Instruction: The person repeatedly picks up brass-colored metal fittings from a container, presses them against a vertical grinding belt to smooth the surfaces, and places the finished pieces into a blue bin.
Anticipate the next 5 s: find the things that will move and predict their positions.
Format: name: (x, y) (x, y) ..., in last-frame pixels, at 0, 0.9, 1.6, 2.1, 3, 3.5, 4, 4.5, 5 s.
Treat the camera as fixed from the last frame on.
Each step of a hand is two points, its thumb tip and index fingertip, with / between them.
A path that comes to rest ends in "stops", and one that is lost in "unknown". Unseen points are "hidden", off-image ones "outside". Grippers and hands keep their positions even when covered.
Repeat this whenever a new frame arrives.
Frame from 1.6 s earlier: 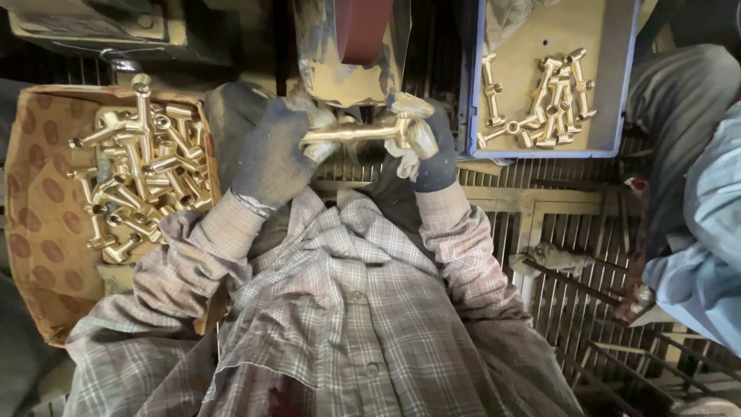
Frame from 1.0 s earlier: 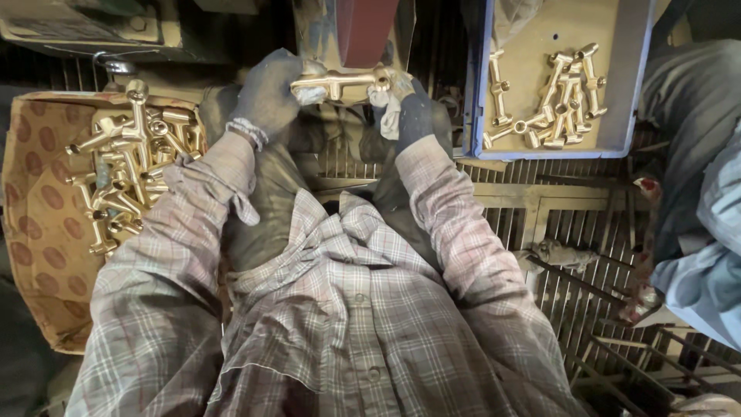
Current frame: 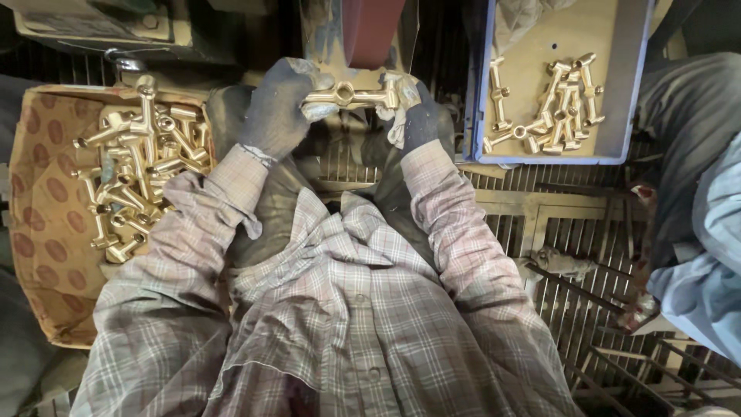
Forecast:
brass faucet fitting: (350, 95) (347, 105) (342, 81) (341, 81) (348, 92) (344, 86) (348, 84) (342, 92) (359, 107)
left hand: (331, 105)/(327, 80) (300, 119)/(309, 97) (325, 88)/(316, 68) (315, 79)/(311, 74) (326, 96)/(327, 73) (309, 99)/(315, 76) (311, 94)/(317, 73) (318, 92)/(317, 85) (321, 122)/(328, 95)
right hand: (407, 93)/(398, 78) (402, 95)/(391, 82) (407, 74)/(400, 66) (401, 75)/(395, 65) (406, 78)/(404, 62) (406, 72)/(395, 70) (404, 93)/(397, 73) (396, 85)/(388, 81) (416, 93)/(403, 83)

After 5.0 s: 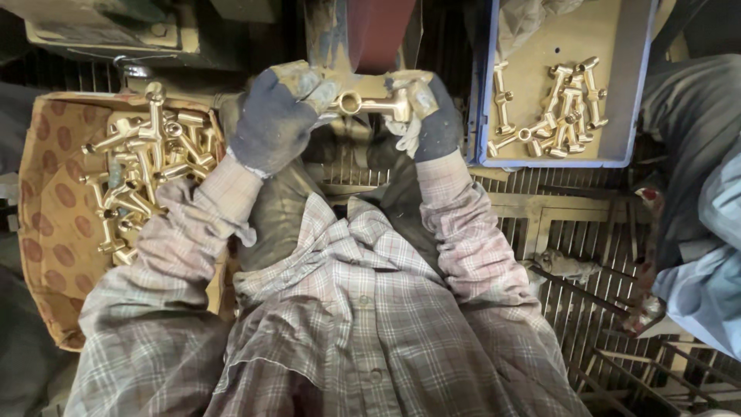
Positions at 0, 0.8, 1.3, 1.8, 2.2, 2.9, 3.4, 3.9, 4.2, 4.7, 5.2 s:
brass faucet fitting: (359, 104) (270, 118) (320, 96) (333, 89) (358, 88) (344, 91) (350, 74) (346, 92) (394, 145) (415, 203) (397, 203)
left hand: (322, 120)/(328, 92) (314, 95)/(311, 95) (416, 36)/(408, 19) (433, 51)/(426, 32) (335, 93)/(338, 68) (324, 89)/(327, 78) (320, 77)/(331, 46) (313, 84)/(322, 89) (363, 121)/(385, 131) (384, 198)/(400, 217) (390, 218)/(394, 212)
right hand: (416, 90)/(402, 80) (414, 79)/(410, 68) (399, 78)/(394, 69) (447, 79)/(443, 68) (412, 83)/(410, 67) (396, 73)/(385, 79) (402, 74)/(411, 51) (410, 76)/(401, 81) (463, 115)/(450, 97) (359, 243)/(365, 219) (448, 203)/(463, 180)

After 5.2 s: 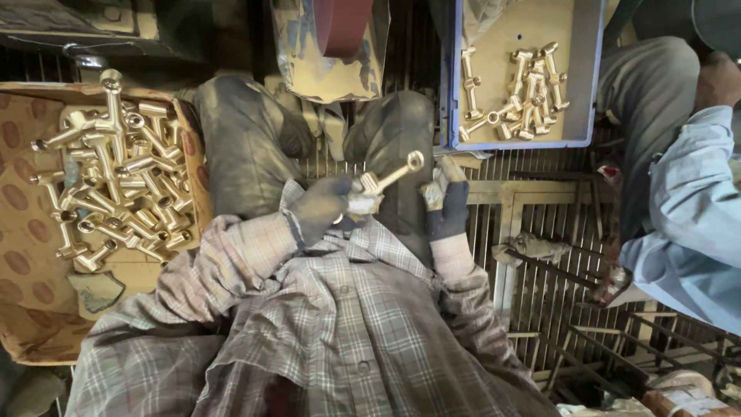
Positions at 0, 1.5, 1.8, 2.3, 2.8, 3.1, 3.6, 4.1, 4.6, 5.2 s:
brass faucet fitting: (377, 185) (322, 67) (320, 69) (318, 82) (322, 63) (323, 68) (321, 70) (319, 70) (329, 83) (320, 73)
left hand: (371, 200)/(375, 195) (298, 73)/(290, 58) (292, 76)/(299, 54) (287, 82)/(296, 62) (302, 74)/(301, 49) (287, 75)/(290, 63) (293, 82)/(285, 62) (293, 74)/(293, 59) (306, 97)/(303, 69) (298, 78)/(289, 63)
right hand: (428, 185)/(440, 162) (377, 61)/(371, 46) (372, 65)/(365, 62) (388, 77)/(376, 67) (382, 53)/(371, 39) (381, 66)/(373, 58) (379, 71)/(375, 54) (374, 70)/(366, 63) (389, 70)/(374, 68) (381, 70)/(383, 57)

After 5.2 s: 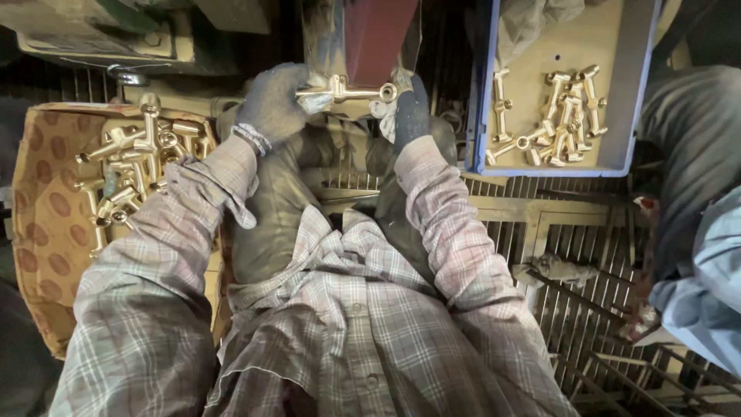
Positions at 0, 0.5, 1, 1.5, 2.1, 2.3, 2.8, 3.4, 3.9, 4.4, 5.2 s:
brass faucet fitting: (345, 93) (347, 94) (343, 96) (360, 93) (349, 96) (351, 99) (353, 92) (334, 114) (155, 167) hidden hidden
brass faucet fitting: (500, 105) (500, 105) (500, 105) (500, 105) (500, 105) (500, 105) (500, 105) (500, 105) (500, 105) (495, 97) (429, 202)
left hand: (323, 101)/(315, 85) (314, 107)/(317, 89) (316, 94)/(316, 85) (327, 97)/(339, 69) (311, 102)/(312, 90) (331, 112)/(326, 89) (323, 99)/(327, 80) (302, 89)/(319, 98) (187, 187)/(175, 183) (288, 166)/(271, 149) (389, 199)/(417, 177)
right hand: (406, 89)/(408, 76) (408, 76)/(398, 71) (404, 79)/(389, 83) (413, 98)/(413, 79) (402, 87)/(393, 90) (410, 88)/(403, 82) (413, 72)/(400, 71) (419, 95)/(408, 87) (516, 122)/(521, 124) (490, 120)/(497, 122) (422, 215)/(447, 207)

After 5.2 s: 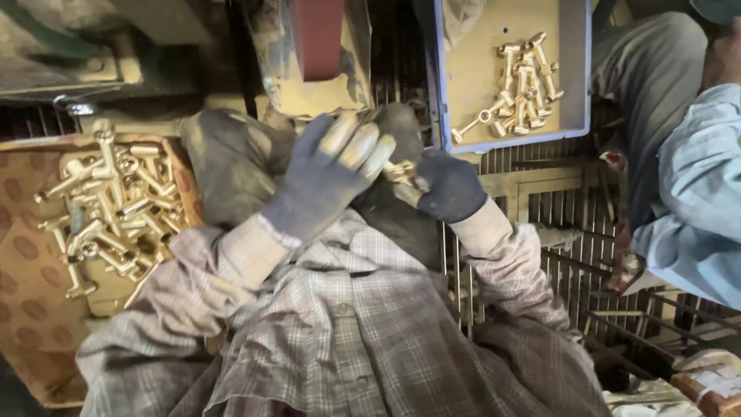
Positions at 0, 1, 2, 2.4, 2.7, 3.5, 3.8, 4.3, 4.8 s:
brass faucet fitting: (396, 171) (338, 145) (299, 87) (305, 99) (303, 79) (311, 105) (302, 74) (305, 79) (299, 86)
left hand: (356, 173)/(379, 147) (283, 179)/(285, 161) (266, 94)/(275, 87) (295, 109)/(282, 73) (280, 88)/(276, 67) (270, 118)/(283, 84) (281, 84)/(276, 61) (269, 81)/(278, 69) (272, 91)/(271, 67)
right hand: (395, 189)/(419, 178) (410, 123)/(396, 107) (368, 72)/(353, 71) (366, 70)/(350, 68) (370, 73)/(354, 68) (381, 76)/(370, 61) (361, 61)/(359, 47) (364, 62)/(356, 55) (376, 54)/(356, 45)

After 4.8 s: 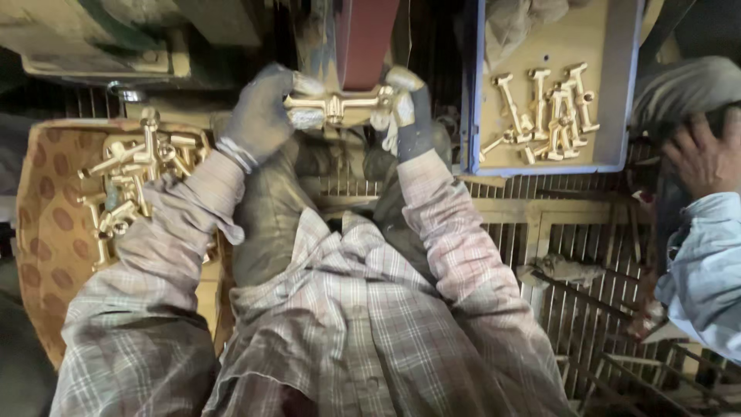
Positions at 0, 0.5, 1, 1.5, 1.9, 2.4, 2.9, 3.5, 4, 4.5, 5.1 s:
brass faucet fitting: (339, 104) (340, 94) (339, 109) (339, 95) (341, 98) (339, 104) (340, 97) (353, 120) (340, 95) (349, 99) (334, 96)
left hand: (315, 108)/(317, 85) (304, 97)/(319, 83) (319, 125)/(318, 100) (317, 106)/(313, 85) (309, 106)/(306, 94) (318, 115)/(306, 99) (321, 105)/(316, 91) (321, 132)/(328, 104) (312, 107)/(312, 89) (313, 113)/(319, 85) (288, 112)/(291, 104)
right hand: (415, 80)/(395, 69) (394, 92)/(388, 83) (401, 99)/(387, 90) (398, 83)/(393, 69) (393, 94)/(386, 89) (389, 109)/(390, 90) (392, 97)/(386, 85) (417, 110)/(400, 98) (399, 76)/(393, 70) (406, 85)/(397, 86) (388, 90)/(374, 93)

